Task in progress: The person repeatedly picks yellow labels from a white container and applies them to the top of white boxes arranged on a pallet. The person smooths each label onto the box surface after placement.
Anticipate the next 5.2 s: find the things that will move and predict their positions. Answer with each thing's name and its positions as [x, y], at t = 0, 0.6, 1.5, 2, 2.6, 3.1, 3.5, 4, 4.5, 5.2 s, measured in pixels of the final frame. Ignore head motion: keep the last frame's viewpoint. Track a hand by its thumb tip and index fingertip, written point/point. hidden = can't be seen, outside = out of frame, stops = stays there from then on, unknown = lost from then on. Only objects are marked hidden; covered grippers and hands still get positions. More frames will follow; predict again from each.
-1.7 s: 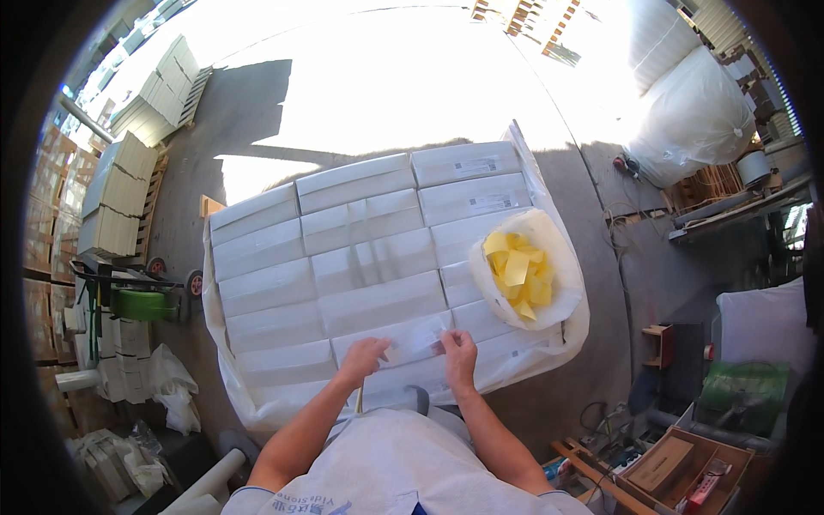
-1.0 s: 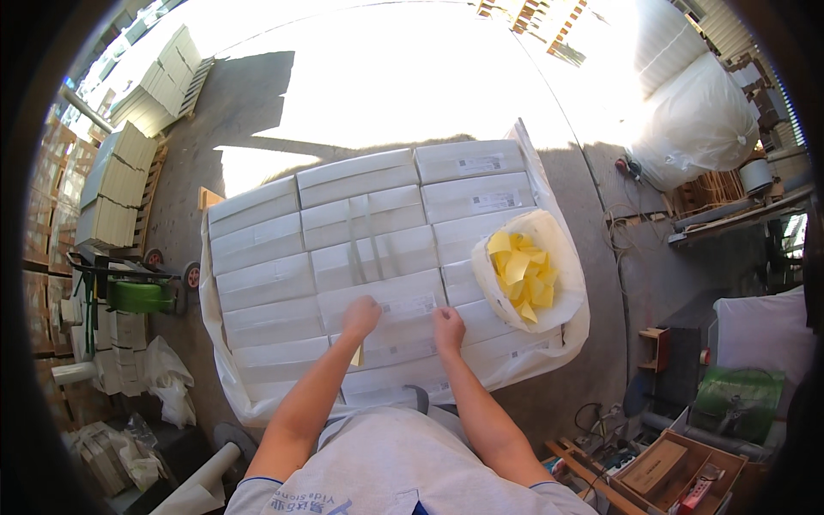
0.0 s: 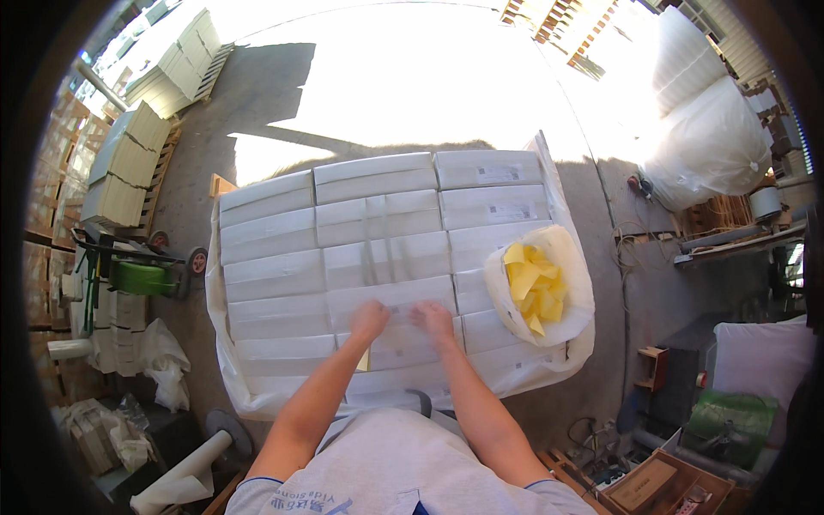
stack of yellow-backed labels: [364, 359] [335, 383] [360, 395] [361, 396] [359, 392] [357, 390] [370, 375] [375, 384] [389, 377] [383, 383]
left hand: [382, 311]/[377, 310] [335, 330]/[338, 336] [369, 345]/[376, 348] [365, 347]/[372, 351] [364, 344]/[371, 348] [362, 341]/[370, 345] [367, 326]/[388, 338] [377, 335]/[404, 352] [387, 345]/[396, 351] [398, 355]/[403, 359]
right hand: [420, 302]/[416, 305] [423, 302]/[420, 307] [413, 280]/[419, 278] [408, 273]/[415, 274] [410, 260]/[411, 267] [427, 221]/[407, 233] [402, 333]/[395, 329] [397, 353]/[398, 351] [417, 348]/[414, 349] [413, 356]/[408, 354]

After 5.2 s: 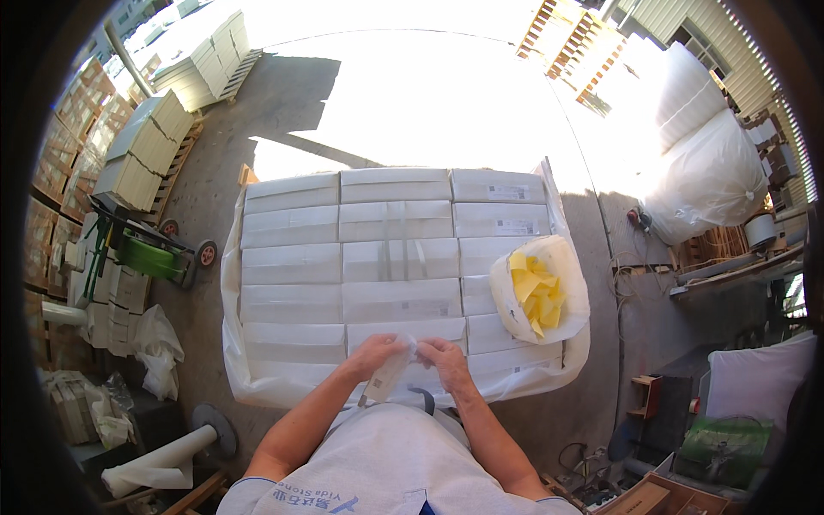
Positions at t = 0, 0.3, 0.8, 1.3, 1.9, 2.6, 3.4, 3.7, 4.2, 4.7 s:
white printed label: hidden hidden hidden hidden hidden hidden [429, 352] [542, 337] [551, 378] [473, 368]
stack of yellow-backed labels: [389, 371] [386, 371] [385, 370] [387, 374] [384, 376] [390, 372] [386, 379] [422, 356] [502, 316] [442, 322]
yellow backing strip: hidden hidden hidden hidden hidden hidden [455, 380] [486, 310] [571, 265] [539, 279]
left hand: [406, 344]/[411, 349] [403, 346]/[407, 350] [403, 344]/[406, 349] [409, 351]/[405, 353] [406, 349]/[405, 352] [406, 344]/[409, 345] [432, 344]/[430, 341] [447, 299]/[448, 299] [558, 290]/[553, 290] [505, 294]/[501, 298]
right hand: [421, 345]/[415, 345] [418, 347]/[414, 347] [416, 345]/[413, 347] [414, 351]/[417, 350] [419, 351]/[416, 352] [423, 339]/[424, 340] [445, 344]/[442, 346] [564, 356]/[559, 355] [561, 390]/[557, 388] [486, 367]/[482, 368]

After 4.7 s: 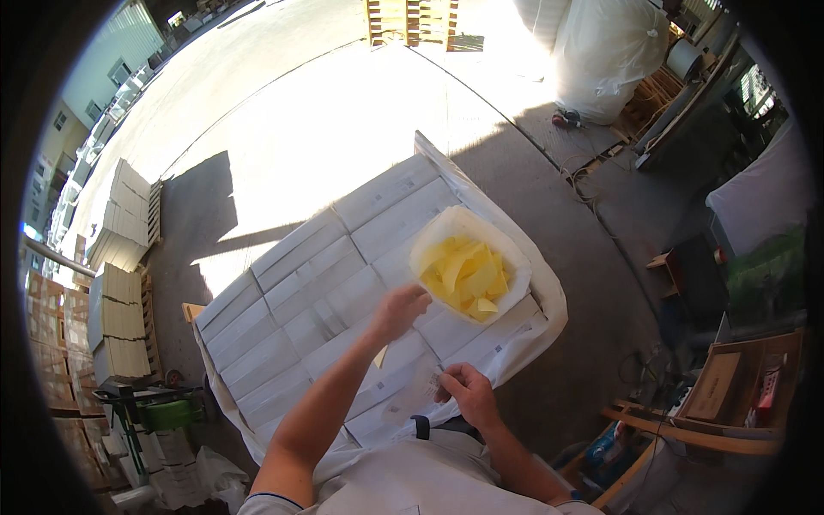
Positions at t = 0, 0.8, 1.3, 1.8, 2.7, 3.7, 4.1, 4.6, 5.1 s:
white printed label: [431, 382] [391, 331] [394, 333] [396, 323] [370, 292] [365, 298] [364, 298] [352, 294] [361, 299]
stack of yellow-backed labels: [382, 355] [374, 398] [367, 387] [351, 379] [298, 310] [295, 315] stops
left hand: [425, 297]/[427, 301] [378, 347]/[376, 336] [384, 341]/[387, 328] [377, 333]/[377, 331] [341, 297]/[343, 300] [333, 304]/[334, 305] stops
right hand: [443, 376]/[442, 377] [412, 327]/[411, 331] [412, 328]/[412, 332] [418, 314]/[419, 317] [393, 296]/[398, 293] [386, 304]/[388, 302] [386, 298]/[387, 301] [364, 283]/[367, 285] [385, 292]/[386, 295]

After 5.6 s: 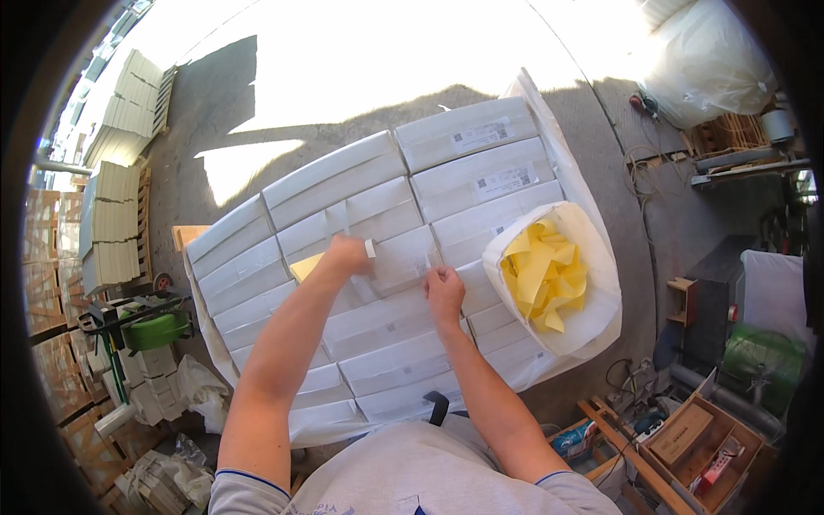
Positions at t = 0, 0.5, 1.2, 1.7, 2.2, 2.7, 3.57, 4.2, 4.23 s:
stack of yellow-backed labels: [306, 267] [309, 271] [313, 280] [315, 285] [332, 338] [356, 393] [368, 398] stops
left hand: [364, 264]/[360, 261] [368, 271]/[362, 265] [369, 270]/[366, 266] [367, 263]/[364, 262] [334, 270]/[337, 269] [361, 335]/[365, 335] [372, 341]/[376, 342] stops
right hand: [430, 269]/[429, 274] [432, 272]/[431, 276] [436, 269]/[447, 273] [408, 254]/[402, 253] [368, 259]/[361, 265] [434, 249]/[434, 256] [403, 284]/[406, 284] [411, 283]/[415, 280] [412, 283]/[416, 279]

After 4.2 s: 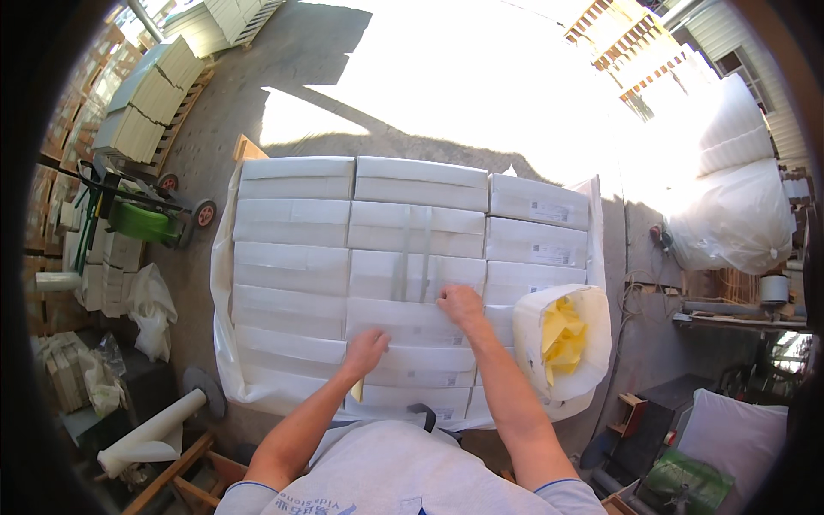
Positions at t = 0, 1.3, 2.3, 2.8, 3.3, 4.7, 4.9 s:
stack of yellow-backed labels: [358, 388] [388, 406] stops
left hand: [386, 338]/[385, 340] [403, 361]/[425, 380] [419, 387]/[423, 388] stops
right hand: [442, 301]/[444, 300] [424, 384]/[423, 374] [437, 393]/[427, 388] [430, 395]/[426, 389] [431, 393]/[426, 390] [430, 391]/[436, 384] [435, 386]/[436, 381]

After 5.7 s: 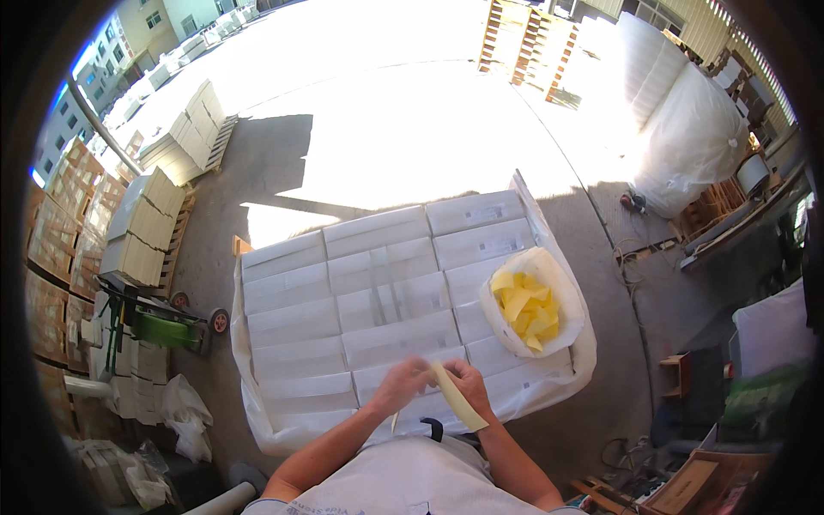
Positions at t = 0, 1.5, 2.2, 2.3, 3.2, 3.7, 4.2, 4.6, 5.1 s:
white printed label: [429, 379] [447, 365] [423, 259] [424, 253] [425, 238] [415, 260] [409, 288] [417, 276] [410, 269]
stack of yellow-backed labels: [394, 418] [383, 370] [381, 341] [385, 341] [392, 330] [390, 321] [382, 316] [380, 319] [371, 320]
left hand: [432, 373]/[431, 374] [420, 326]/[422, 332] [387, 288]/[386, 287] [389, 287]/[385, 285] [393, 283]/[398, 289] [385, 275]/[399, 282] [385, 271]/[401, 279] [387, 274]/[399, 282] [386, 269]/[388, 279]
right hand: [439, 368]/[437, 372] [477, 345]/[475, 346] [440, 254]/[445, 252] [436, 253]/[443, 249] [429, 243]/[436, 239] [428, 257]/[430, 259] [426, 277]/[422, 284] [436, 267]/[437, 269] [427, 267]/[431, 268]

